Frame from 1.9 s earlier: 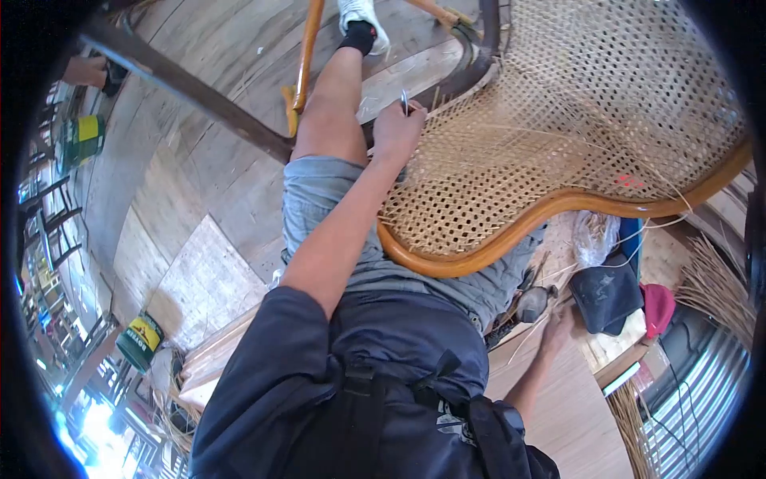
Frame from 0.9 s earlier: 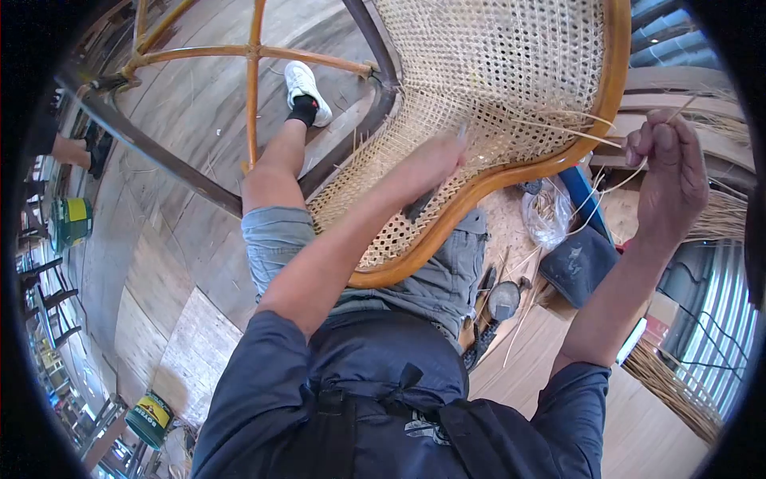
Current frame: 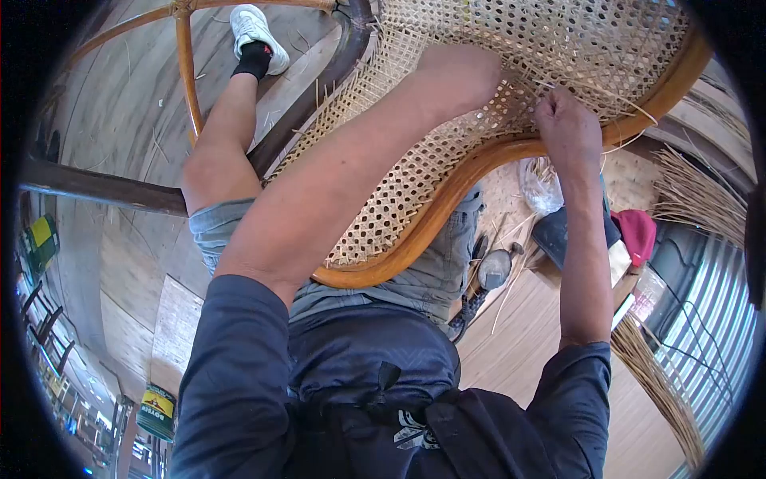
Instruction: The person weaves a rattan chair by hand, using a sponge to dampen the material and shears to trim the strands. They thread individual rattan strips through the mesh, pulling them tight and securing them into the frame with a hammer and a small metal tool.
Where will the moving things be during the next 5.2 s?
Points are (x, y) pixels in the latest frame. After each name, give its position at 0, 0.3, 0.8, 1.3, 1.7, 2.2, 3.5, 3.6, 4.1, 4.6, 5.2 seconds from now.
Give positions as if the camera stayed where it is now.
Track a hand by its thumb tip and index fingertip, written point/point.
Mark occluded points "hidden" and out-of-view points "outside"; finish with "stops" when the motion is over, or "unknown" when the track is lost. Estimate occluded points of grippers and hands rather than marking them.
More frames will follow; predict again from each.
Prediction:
small knife with black handle: hidden hidden hidden hidden hidden hidden hidden hidden (478, 83) (473, 72) (331, 120)
thin rattan strand: (541, 85) (546, 88) (541, 83) (534, 87) (512, 86) (521, 84) (510, 77) (503, 75) (514, 81) (514, 79) (415, 105)
left hand: (485, 80)/(480, 74) (493, 82)/(488, 81) (505, 81)/(494, 78) (495, 73)/(471, 67) (469, 83)/(446, 81) (481, 74)/(473, 72) (457, 71)/(444, 72) (431, 77)/(413, 79) (472, 90)/(460, 82) (470, 78)/(454, 77) (341, 126)/(323, 128)
right hand: (543, 98)/(549, 104) (546, 101)/(550, 106) (548, 99)/(552, 101) (547, 103)/(547, 87) (523, 98)/(526, 90) (525, 103)/(532, 99) (517, 96)/(527, 89) (520, 91)/(527, 86) (552, 124)/(553, 96) (558, 102)/(543, 80) (522, 94)/(512, 70)

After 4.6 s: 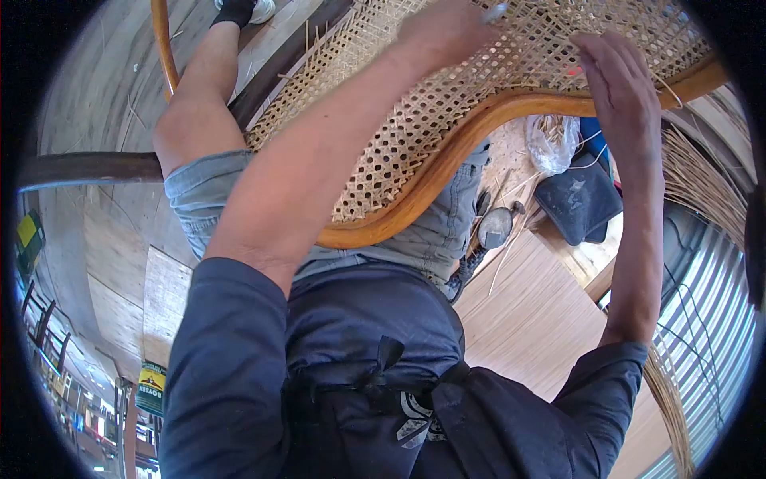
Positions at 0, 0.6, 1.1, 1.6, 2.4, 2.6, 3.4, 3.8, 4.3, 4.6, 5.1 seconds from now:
small knife with black handle: (491, 16) (322, 62) (316, 65) (279, 132) (522, 112) (518, 109) (511, 95) (527, 88) (520, 81) (478, 183) (388, 172)
thin rattan strand: (533, 30) (418, 48) (373, 49) (403, 52) (410, 57) stops
left hand: (487, 21)/(467, 19) (334, 67)/(312, 71) (332, 72)/(317, 80) (264, 64)/(300, 74) (388, 221)/(382, 159) (387, 216)/(382, 156) (386, 216)/(383, 159) (386, 212)/(381, 155) (386, 213)/(381, 154) (434, 237)/(438, 172) (381, 158)/(407, 159)
right hand: (593, 58)/(580, 31) (547, 45)/(538, 18) (392, 43)/(405, 44) (394, 99)/(390, 83) (530, 82)/(519, 91) (527, 79)/(517, 89) (509, 73)/(498, 86) (525, 64)/(514, 82) (523, 57)/(508, 70) (482, 175)/(467, 155) (482, 227)/(479, 223)

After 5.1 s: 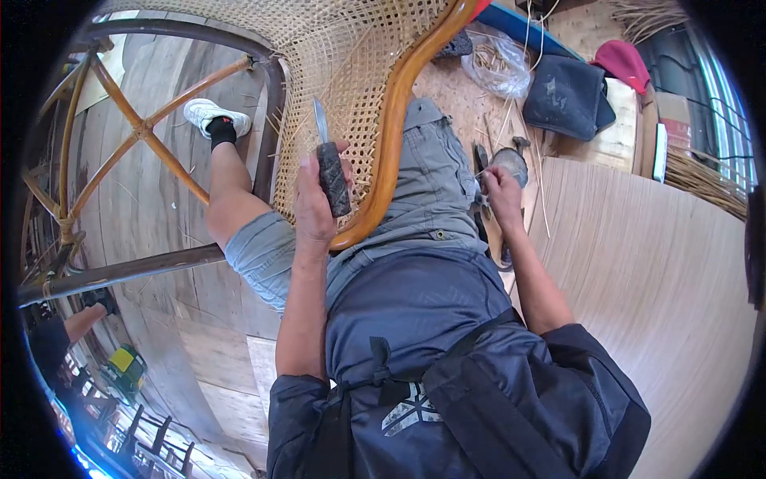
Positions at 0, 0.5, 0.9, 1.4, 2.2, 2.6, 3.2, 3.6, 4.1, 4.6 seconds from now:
small knife with black handle: (328, 162) (347, 160) (359, 93) (363, 62) (368, 38) (370, 32) (369, 34) (371, 44) stops
hammer with black wrapped handle: (511, 228) (507, 221) (499, 223) (272, 135) (199, 69) (269, 82) (280, 82) (274, 87) (267, 94) (271, 97)
left hand: (308, 154)/(342, 148) (338, 148)/(357, 151) (361, 95)/(369, 105) (374, 66)/(377, 75) (381, 41)/(372, 50) (372, 49)/(358, 45) (370, 47)/(362, 47) (375, 53)/(365, 54) (369, 50)/(360, 53) (368, 51)/(362, 57)
right hand: (487, 174)/(485, 174) (514, 197)/(515, 191) (533, 187)/(535, 197) (462, 108)/(464, 108) (425, 75)/(413, 84) (422, 59)/(409, 71) (406, 57)/(395, 70) unknown

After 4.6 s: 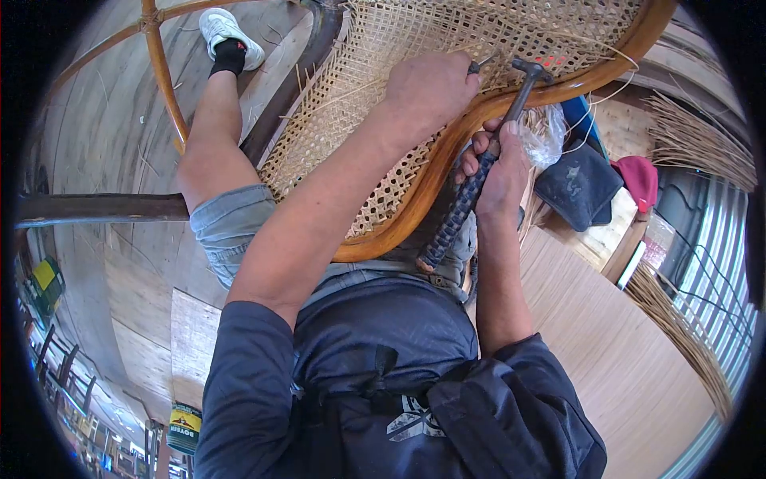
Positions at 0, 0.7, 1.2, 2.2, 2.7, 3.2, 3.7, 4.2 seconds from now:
small knife with black handle: (475, 67) (459, 69) (470, 77) (463, 83) (465, 82) (486, 97) (482, 89) (479, 85)
hammer with black wrapped handle: (488, 158) (493, 173) (477, 172) (480, 174) (489, 177) (550, 36) (522, 16) (540, 23)
left hand: (475, 78)/(457, 74) (464, 80)/(445, 74) (470, 87)/(448, 83) (464, 90)/(442, 88) (475, 85)/(460, 105) (496, 86)/(498, 110) (485, 88)/(498, 110) (489, 91)/(490, 113)
right hand: (515, 125)/(488, 127) (518, 138)/(492, 143) (502, 133)/(476, 138) (499, 140)/(474, 147) (504, 143)/(484, 149) (539, 43)/(537, 23) (499, 17)/(508, 20) (532, 23)/(538, 21)

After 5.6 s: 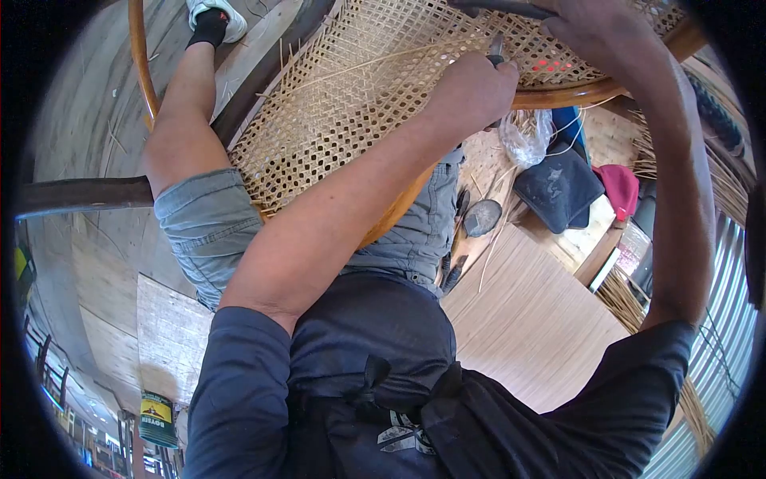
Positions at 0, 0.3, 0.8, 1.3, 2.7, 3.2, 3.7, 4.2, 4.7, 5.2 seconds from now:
small knife with black handle: (494, 60) (492, 56) (501, 49) (283, 152) (267, 160) (298, 121) (354, 161) (355, 159) (245, 80) (249, 88)
hammer with black wrapped handle: (580, 26) (601, 22) (660, 81) (487, 245) (458, 286) stops
thin rattan strand: (377, 60) (377, 60) (377, 60) (377, 60) (364, 54) (426, 8) (388, 57) (387, 52) (384, 54) (384, 59)
left hand: (506, 68)/(491, 100) (503, 67)/(488, 94) (520, 60)/(497, 89) (298, 151)/(298, 164) (261, 138)/(278, 142) (307, 103)/(312, 113) (359, 170)/(337, 173) (354, 170)/(337, 172) (251, 80)/(245, 72) (261, 89)/(256, 93)
right hand: (564, 24)/(571, 24) (574, 15)/(577, 8) (604, 42)/(612, 41) (482, 235)/(479, 234) (414, 46)/(412, 47) outside (299, 67)/(300, 70) (295, 72)/(297, 72) (281, 68)/(281, 67) (292, 66)/(295, 70)

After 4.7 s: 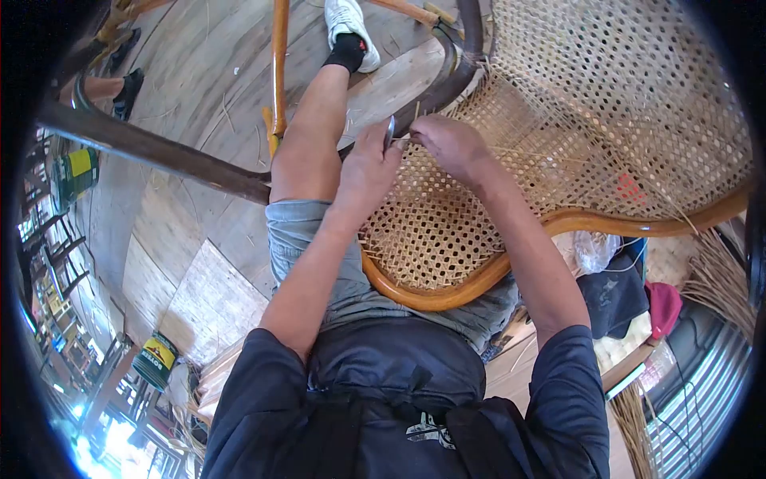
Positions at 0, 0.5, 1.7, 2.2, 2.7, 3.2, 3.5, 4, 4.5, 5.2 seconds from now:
small knife with black handle: (388, 138) (383, 139) (383, 134) (600, 169) (524, 163) (515, 163) (508, 172) (456, 251) (458, 335) (465, 303)
thin rattan strand: (503, 148) (500, 149) (516, 148) (686, 289) (586, 180) (679, 270) (654, 225) (510, 296) (510, 339) (558, 335)
left hand: (393, 141)/(388, 129) (395, 146)/(387, 145) (395, 137)/(389, 142) (605, 185)/(589, 175) (526, 166)/(508, 167) (516, 169)/(499, 167) (518, 184)/(502, 180) (490, 257)/(481, 251) (466, 343)/(465, 336) (480, 319)/(473, 306)
right hand: (419, 137)/(418, 135) (425, 134)/(425, 137) (425, 141)/(424, 141) (717, 216)/(711, 192) (596, 188)/(601, 191) (747, 257)/(749, 238) (637, 248)/(636, 239) (526, 323)/(526, 315) (564, 319)/(560, 316) (566, 338)/(574, 334)

